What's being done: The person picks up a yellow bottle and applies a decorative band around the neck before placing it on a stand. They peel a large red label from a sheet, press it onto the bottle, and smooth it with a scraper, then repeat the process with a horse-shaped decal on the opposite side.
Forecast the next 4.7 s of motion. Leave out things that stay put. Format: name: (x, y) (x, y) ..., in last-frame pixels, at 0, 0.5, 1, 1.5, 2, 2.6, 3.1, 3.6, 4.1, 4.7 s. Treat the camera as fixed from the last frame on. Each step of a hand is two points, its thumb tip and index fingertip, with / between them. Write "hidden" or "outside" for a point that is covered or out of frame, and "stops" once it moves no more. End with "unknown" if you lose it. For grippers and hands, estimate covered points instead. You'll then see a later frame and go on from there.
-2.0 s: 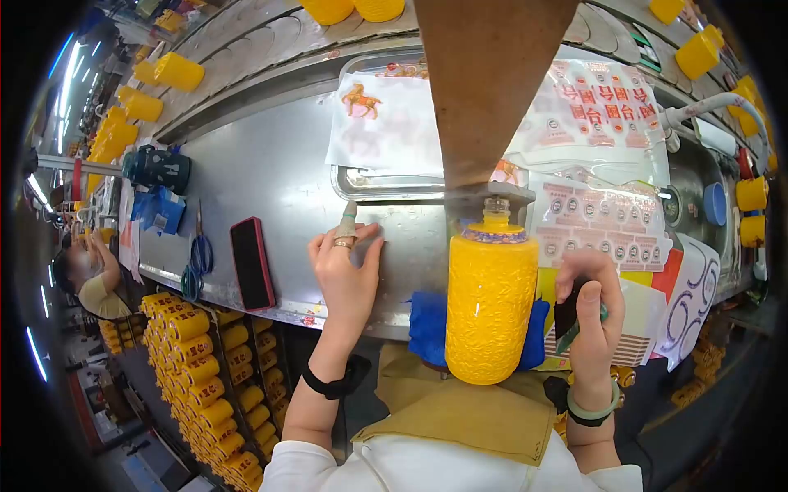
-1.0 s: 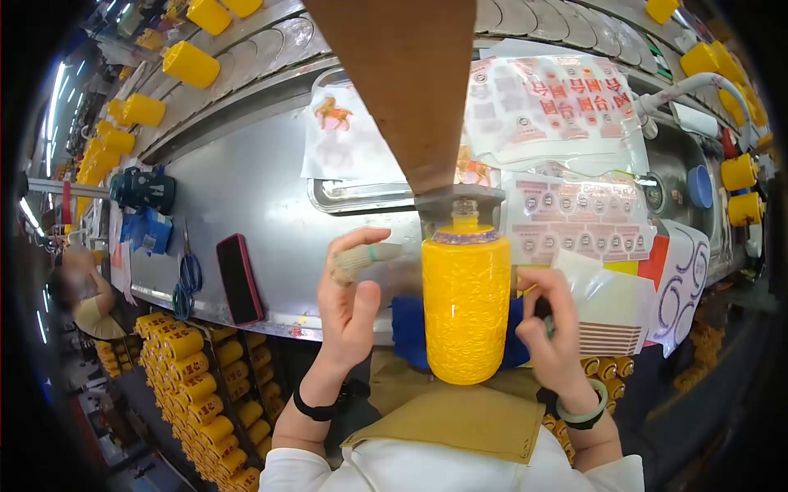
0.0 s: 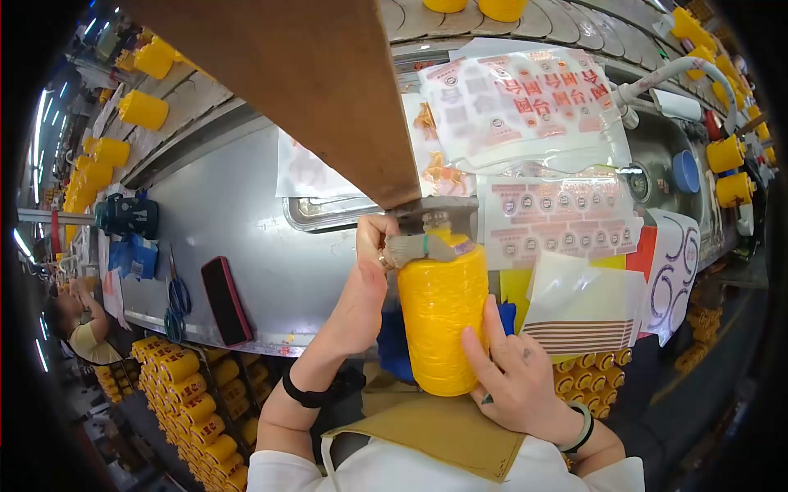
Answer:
yellow embossed bottle: (445, 315) (443, 315) (445, 314) (444, 314) (447, 315) (449, 318) (457, 325) (448, 313) stops
red Chinese-character label decal: (517, 96) (517, 96) (517, 96) (517, 96) (517, 96) (517, 96) (517, 96) (517, 96) (517, 96) (496, 88)
left hand: (355, 262)/(401, 244) (363, 253)/(402, 235) (364, 253)/(402, 235) (363, 255)/(399, 232) (407, 255)/(426, 234) (384, 269)/(427, 238) (445, 326)/(420, 239) (465, 368)/(403, 295) (468, 368)/(408, 300) (464, 364)/(412, 297)
right hand: (485, 377)/(480, 318) (483, 358)/(492, 295) (481, 361)/(493, 299) (486, 360)/(495, 295) (492, 371)/(487, 308) (481, 376)/(477, 321) (513, 360)/(522, 312) (561, 312)/(566, 294) (602, 194)/(599, 179) (528, 130)/(506, 112)

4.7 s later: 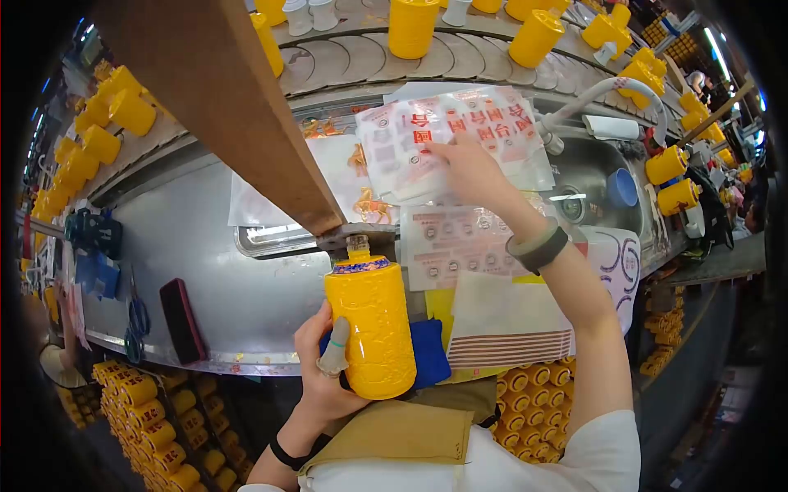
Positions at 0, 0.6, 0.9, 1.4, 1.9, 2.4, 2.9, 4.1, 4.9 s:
green and black scraper: hidden hidden hidden (404, 130) (471, 375) (413, 286) (417, 276) (425, 303) (426, 307)
red Chinese-character label decal: (421, 128) hidden hidden hidden (403, 371) (374, 325) stops
left hand: (394, 373)/(339, 309) (394, 371)/(345, 318) (391, 372)/(346, 315) (395, 375)/(331, 310) (396, 380)/(337, 320) (385, 350)/(335, 277) (377, 349)/(331, 274) (352, 314)/(330, 267) (353, 318)/(328, 265)
right hand: (449, 164)/(430, 149) (377, 153)/(367, 147) (365, 149)/(366, 144) (374, 136)/(373, 124) (414, 377)/(394, 347) (365, 296)/(363, 257) (366, 277)/(369, 258) (379, 306)/(387, 259) (380, 312)/(389, 260)

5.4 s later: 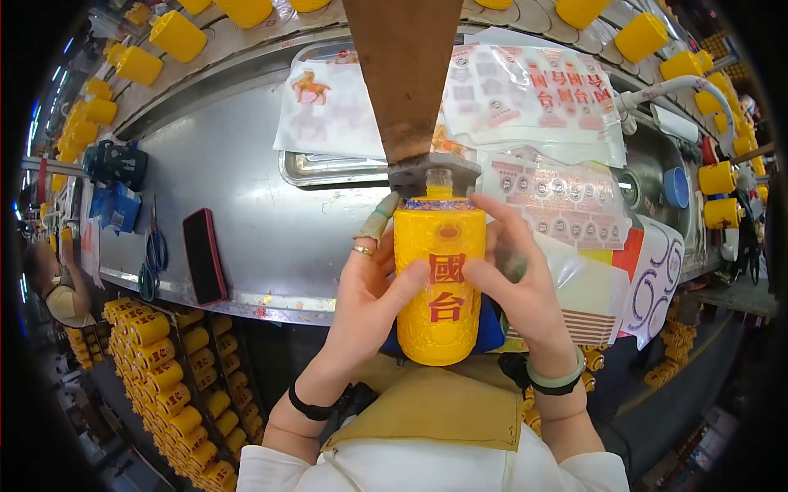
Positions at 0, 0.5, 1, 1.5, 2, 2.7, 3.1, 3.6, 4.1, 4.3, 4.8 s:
green and black scraper: (510, 264) (511, 267) (513, 257) (509, 238) (529, 194) (454, 213) (503, 245) (509, 270) (500, 282) (502, 277) (465, 349)
right hand: (458, 267)/(472, 205) (456, 269)/(472, 204) (463, 257)/(472, 202) (452, 236)/(467, 199) (529, 204)/(528, 178) (471, 216)/(461, 189) (460, 256)/(473, 202) (463, 288)/(478, 215) (456, 304)/(483, 219) (468, 296)/(489, 219) (474, 381)/(460, 380)

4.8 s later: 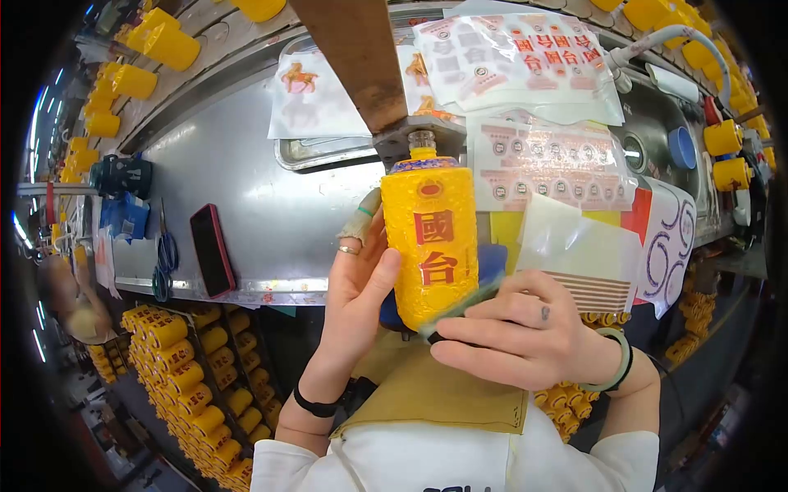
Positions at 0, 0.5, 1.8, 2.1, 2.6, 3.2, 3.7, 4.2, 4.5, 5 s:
green and black scraper: (458, 311) (520, 225) (488, 232) (508, 207) (505, 223) (426, 278) (428, 344) (536, 173) (532, 177) (517, 204)
left hand: (397, 250)/(380, 194) (424, 267)/(385, 192) (441, 280)/(381, 192) (445, 278)/(385, 189) (422, 253)/(382, 187) (339, 219)/(351, 184) (333, 215)/(348, 181) (455, 302)/(429, 219) (471, 311)/(448, 227) (408, 270)/(394, 232)
right hand: (471, 347)/(453, 344) (527, 224)/(531, 182) (498, 225)/(504, 175) (517, 204)/(519, 177) (473, 242)/(481, 195) (439, 331)/(397, 330) (439, 349)/(406, 354) (544, 168)/(560, 133) (539, 174)/(553, 142) (485, 213)/(494, 159)

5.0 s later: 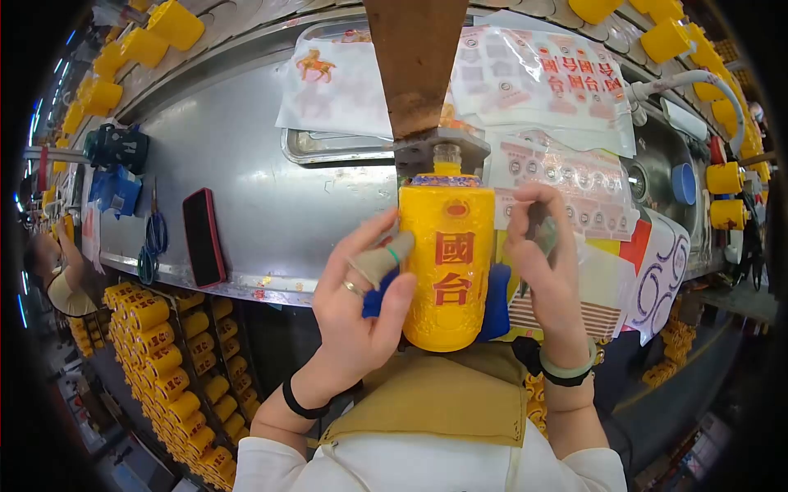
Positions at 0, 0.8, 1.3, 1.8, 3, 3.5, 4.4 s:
green and black scraper: (538, 234) (517, 238) (509, 241) (450, 142) (526, 231) (530, 245) (520, 275)
red Chinese-character label decal: (453, 264) (453, 265) (453, 265) (453, 264) (439, 263) (442, 263) (433, 263)
left hand: (420, 287)/(409, 247) (438, 242)/(412, 180) (463, 250)/(418, 172) (456, 265)/(411, 177) (446, 291)/(416, 216) (471, 328)/(472, 283) (465, 352)/(469, 315)
right hand: (506, 239)/(519, 184) (463, 253)/(484, 187) (505, 232)/(506, 177) (499, 169)/(485, 132) (527, 231)/(543, 205) (535, 245)/(549, 219) (531, 276)/(533, 266)

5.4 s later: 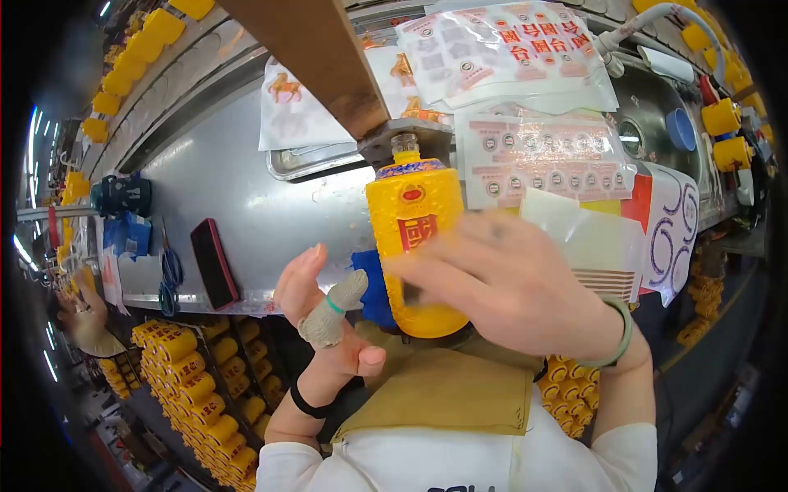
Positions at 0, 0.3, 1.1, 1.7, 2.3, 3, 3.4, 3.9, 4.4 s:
green and black scraper: (414, 293) (379, 282) (569, 274) (591, 277) (496, 355) (501, 339) (501, 339) (505, 336) (512, 332)
red Chinese-character label decal: (420, 245) (420, 245) (420, 245) (454, 236) hidden hidden hidden (468, 256) (457, 237)
thin gold-brown decal strip: hidden hidden (554, 272) (568, 267) (432, 344) (427, 332) (433, 330) (446, 331) (444, 331)
left hand: (377, 353)/(328, 265) (348, 366)/(300, 270) (390, 371)/(356, 263) (428, 317)/(370, 268) (432, 341)/(377, 264) (407, 335)/(362, 273) (403, 329)/(410, 331) (421, 330)/(428, 333) (423, 326)/(430, 331)
right hand: (444, 295)/(415, 266) (409, 329)/(372, 315) (547, 269)/(569, 265) (586, 270)/(588, 267) (457, 346)/(465, 342) (460, 332)/(474, 330) (458, 331)/(473, 329) (464, 332)/(476, 327) (473, 330)/(482, 323)

